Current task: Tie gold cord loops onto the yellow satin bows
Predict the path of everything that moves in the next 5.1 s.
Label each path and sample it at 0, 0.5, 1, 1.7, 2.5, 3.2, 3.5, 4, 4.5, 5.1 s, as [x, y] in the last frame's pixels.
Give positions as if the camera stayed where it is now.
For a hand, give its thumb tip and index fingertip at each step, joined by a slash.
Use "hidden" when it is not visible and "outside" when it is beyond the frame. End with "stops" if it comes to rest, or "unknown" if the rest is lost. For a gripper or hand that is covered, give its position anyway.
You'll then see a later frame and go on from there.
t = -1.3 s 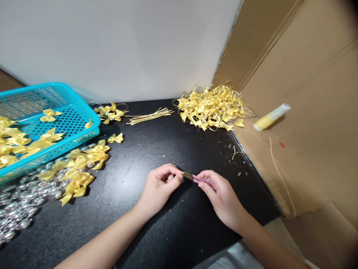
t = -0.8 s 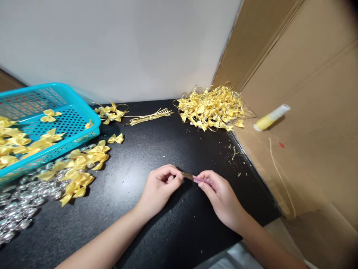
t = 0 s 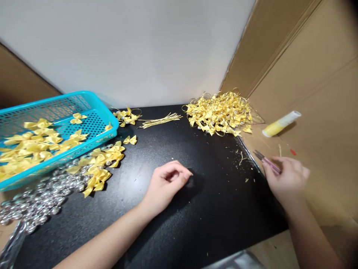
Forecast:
gold cord: hidden [189, 212] [196, 196] [204, 193] [201, 196] [199, 198] [199, 199] [201, 194] [200, 202] [201, 194]
yellow satin bow: [130, 140] [130, 140] [130, 140] [134, 139] [185, 161] [186, 178] [186, 180] [185, 169] [185, 172] [184, 165]
left hand: [188, 174]/[188, 181] [221, 267]/[205, 267] outside [136, 145]/[138, 151] [183, 162]/[182, 165] [186, 177]/[183, 174] [188, 183]/[183, 175] [184, 175]/[183, 171] [189, 182]/[190, 177] [184, 170]/[185, 167]
right hand: [265, 164]/[267, 161] [198, 170]/[195, 181] [204, 145]/[196, 148] [224, 170]/[235, 185] [192, 162]/[183, 172] [193, 182]/[188, 183] [193, 183]/[185, 184] [200, 172]/[196, 181] [189, 182]/[198, 194] [192, 170]/[191, 171]

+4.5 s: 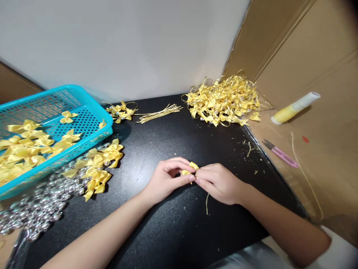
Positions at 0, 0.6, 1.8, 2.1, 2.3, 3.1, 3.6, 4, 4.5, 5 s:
gold cord: [208, 199] [209, 191] [206, 198] stops
yellow satin bow: [190, 169] [188, 161] [191, 165] stops
left hand: [195, 179]/[195, 174] [188, 166]/[189, 163] [189, 173]/[191, 160] stops
right hand: [195, 178]/[205, 190] [197, 166]/[196, 167] [197, 169]/[198, 180] [197, 169]/[196, 180] [197, 169]/[196, 181] [196, 168]/[195, 179] [198, 172]/[203, 185] [198, 172]/[202, 186] [198, 172]/[202, 185] [196, 172]/[198, 184]

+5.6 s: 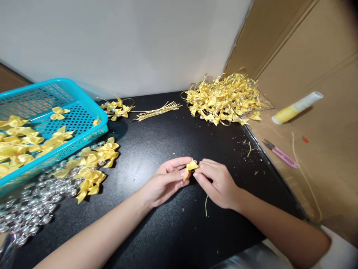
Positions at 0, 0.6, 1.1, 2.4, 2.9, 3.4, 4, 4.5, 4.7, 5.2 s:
gold cord: [206, 202] [206, 201] [207, 198] [238, 146] [189, 176] [187, 179] [175, 201] hidden hidden hidden
yellow satin bow: [190, 167] [192, 172] [194, 172] [181, 166] [155, 163] [155, 163] [149, 171] [220, 198] [262, 187] [153, 180]
small silver bell: hidden hidden hidden hidden hidden hidden [133, 169] hidden hidden [177, 52]
left hand: [189, 174]/[192, 162] [191, 179]/[194, 166] [195, 175]/[197, 161] [182, 172]/[190, 159] [58, 206]/[54, 200] [29, 243]/[33, 239] [124, 187]/[133, 165] unknown
right hand: [196, 172]/[199, 186] [194, 173]/[194, 185] [198, 165]/[195, 163] unknown

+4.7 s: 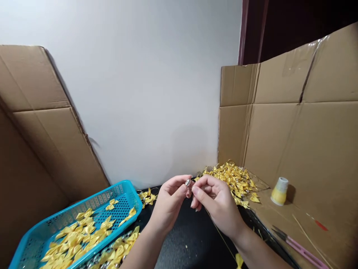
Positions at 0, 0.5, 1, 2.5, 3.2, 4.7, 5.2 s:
gold cord: [223, 240] [190, 230] [201, 232] [172, 201] [188, 216] [217, 254] [213, 263]
yellow satin bow: [239, 261] [178, 252] outside [176, 232] [173, 232] [193, 243] [195, 245]
small silver bell: [189, 183] [188, 189] [185, 195] [177, 233] [175, 234] hidden hidden
left hand: [187, 184]/[189, 179] [186, 191]/[190, 185] [189, 196]/[191, 194] [171, 176]/[172, 176] [196, 195]/[198, 194] [189, 247]/[186, 252] [193, 250]/[190, 259]
right hand: [191, 186]/[193, 193] [189, 194]/[191, 202] [184, 197]/[185, 202] [187, 240]/[183, 235] [186, 199]/[184, 198] [221, 224]/[229, 233] [215, 236]/[218, 242]

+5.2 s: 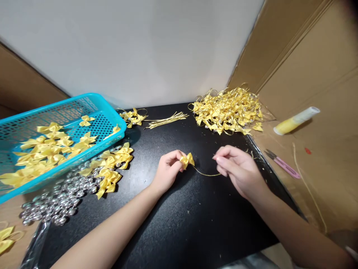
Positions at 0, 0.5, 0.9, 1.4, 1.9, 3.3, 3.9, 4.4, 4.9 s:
gold cord: [206, 175] [203, 173] [203, 172] [198, 168] [197, 166] hidden [211, 166] [205, 174] [199, 171]
yellow satin bow: [187, 160] [194, 164] [197, 163] [196, 163] [196, 163] [197, 164] [202, 168] [199, 167] [202, 166]
left hand: [185, 164]/[182, 169] [193, 164]/[193, 165] [196, 166]/[191, 166] [196, 166]/[192, 167] [195, 168]/[190, 168] [192, 169]/[192, 170] [195, 174]/[198, 179] [196, 172]/[199, 176] [196, 171]/[198, 175]
right hand: [215, 158]/[216, 162] [198, 165]/[198, 166] [204, 162]/[205, 170] [201, 166]/[208, 177] [201, 166]/[208, 177] [198, 172]/[195, 176] [202, 167]/[198, 165] [201, 165]/[202, 167] [200, 165]/[199, 171]

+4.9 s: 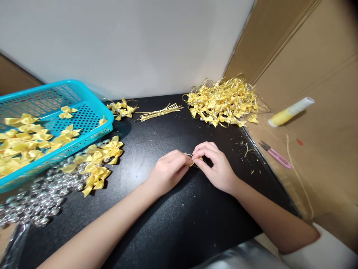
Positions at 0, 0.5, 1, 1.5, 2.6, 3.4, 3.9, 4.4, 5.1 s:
gold cord: [193, 164] [209, 148] [241, 134] [229, 140] [215, 145] [220, 153] [220, 152] [216, 147] [192, 150]
yellow satin bow: [197, 159] [193, 156] [185, 150] [192, 163] [186, 158] [192, 167] [193, 175] [194, 175] hidden
small silver bell: hidden hidden hidden [186, 161] hidden [189, 167] [193, 177] [190, 173] hidden
left hand: [191, 164]/[192, 168] [186, 160]/[190, 164] [182, 152]/[186, 152] [189, 162]/[185, 163] [193, 163]/[190, 156] [196, 177]/[193, 166] [197, 186]/[195, 176] [197, 179]/[195, 176] [200, 195]/[196, 200]
right hand: [194, 158]/[194, 164] [226, 134]/[225, 138] [311, 108]/[313, 120] [277, 117]/[280, 123] [248, 131]/[253, 132] [253, 125]/[258, 133] [250, 113]/[257, 121] [235, 104]/[243, 109] [182, 105]/[182, 110]

